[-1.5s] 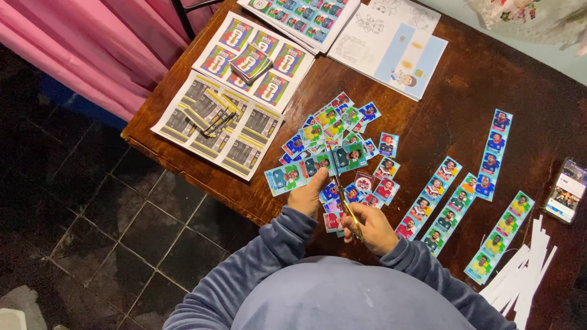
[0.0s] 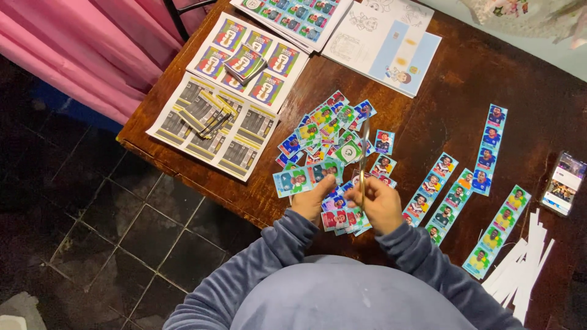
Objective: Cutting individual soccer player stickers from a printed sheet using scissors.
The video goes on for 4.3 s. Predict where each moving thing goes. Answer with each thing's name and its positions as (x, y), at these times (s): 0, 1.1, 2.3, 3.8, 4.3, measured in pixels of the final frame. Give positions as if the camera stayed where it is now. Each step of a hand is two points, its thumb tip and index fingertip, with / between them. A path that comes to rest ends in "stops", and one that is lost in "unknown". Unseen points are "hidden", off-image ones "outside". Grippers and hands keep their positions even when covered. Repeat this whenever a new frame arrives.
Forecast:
gold-handled scissors: (362, 172) (335, 189) (338, 193) (403, 201) (396, 203)
green-jersey player sticker strip: (307, 177) (321, 160) (321, 161) (294, 168) (293, 167)
left hand: (328, 178)/(327, 170) (311, 169)/(311, 162) (310, 171)/(312, 163) (281, 187)/(273, 179) (290, 174)/(281, 164)
right hand: (352, 192)/(353, 193) (341, 215)/(340, 218) (341, 217)/(341, 222) (394, 219)/(400, 222) (390, 229)/(398, 232)

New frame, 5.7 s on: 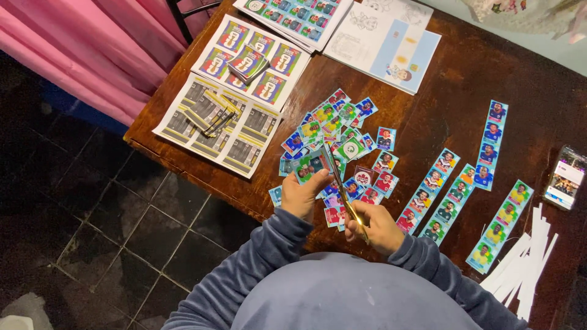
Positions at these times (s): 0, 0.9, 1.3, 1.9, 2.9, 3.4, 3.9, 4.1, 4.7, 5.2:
gold-handled scissors: (344, 194) (345, 193) (344, 193) (344, 193) (470, 230) (511, 257) (477, 239) (477, 246) (479, 249) (452, 178)
green-jersey player sticker strip: (312, 166) (315, 165) (315, 166) (314, 166) (433, 185) (315, 168) (355, 120) (390, 120) stops
red-and-white-jersey player sticker strip: (427, 191) (427, 191) (427, 191) (427, 191) (427, 191) (427, 191) (427, 191) (427, 191) (427, 191) (464, 176)
left hand: (323, 172)/(321, 165) (327, 172)/(324, 164) (325, 173)/(323, 163) (325, 173)/(323, 163) (451, 201)/(457, 195) (310, 175)/(311, 165) (355, 133)/(348, 117) (363, 120)/(357, 103) (425, 200)/(425, 182) (402, 228)/(412, 191)
right hand: (346, 222)/(346, 223) (351, 224)/(351, 224) (350, 223)/(352, 225) (347, 223)/(353, 226) (444, 252)/(452, 257) (488, 274)/(489, 281) (463, 263)/(465, 267) (460, 269)/(463, 273) (462, 258)/(458, 264) (442, 185)/(433, 188)

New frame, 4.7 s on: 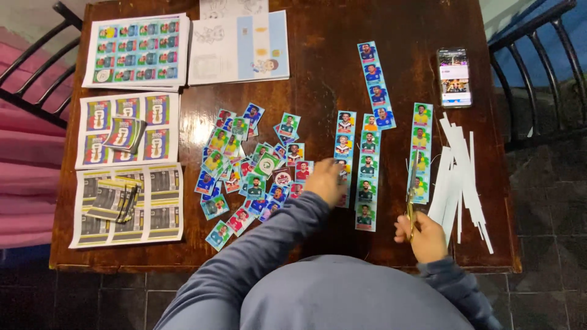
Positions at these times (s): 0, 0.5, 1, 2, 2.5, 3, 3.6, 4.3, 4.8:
gold-handled scissors: (409, 204) (358, 151) (391, 136) (330, 165) (314, 177) stops
red-and-white-jersey player sticker strip: (344, 154) (339, 158) (328, 163) (238, 167) (253, 154) (256, 150) (257, 150) (257, 150) (243, 159)
left hand: (345, 182)/(337, 166) (341, 217)/(332, 180) (308, 193)/(311, 181) (260, 164)/(265, 160) (272, 153)/(282, 154) stops
right hand: (399, 219)/(399, 225) (353, 162)/(349, 167) (375, 147)/(373, 156) (330, 190)/(335, 194) (317, 188)/(319, 195) (317, 185)/(321, 194) (318, 185)/(322, 194) (317, 186)/(321, 194) (317, 188)/(317, 191)

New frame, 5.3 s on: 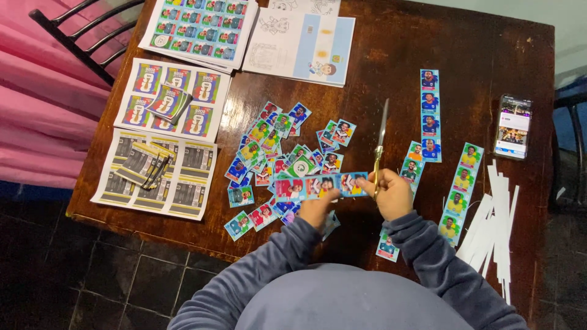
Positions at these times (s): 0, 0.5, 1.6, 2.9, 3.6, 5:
gold-handled scissors: (379, 151) (358, 198) (349, 196) (349, 197) (348, 196) (367, 199)
red-and-white-jersey player sticker strip: (321, 187) (306, 158) (319, 159) (320, 160) (319, 160) (302, 163)
left hand: (339, 196)/(339, 193) (309, 164)/(316, 164) (318, 164)/(324, 166) (319, 164)/(326, 166) (318, 165)/(325, 167) (306, 164)/(308, 163)
right hand: (361, 182)/(368, 183) (358, 228)/(359, 229) (351, 209)/(352, 216) (349, 209)/(350, 216) (348, 211)/(350, 216) (364, 225)/(365, 228)

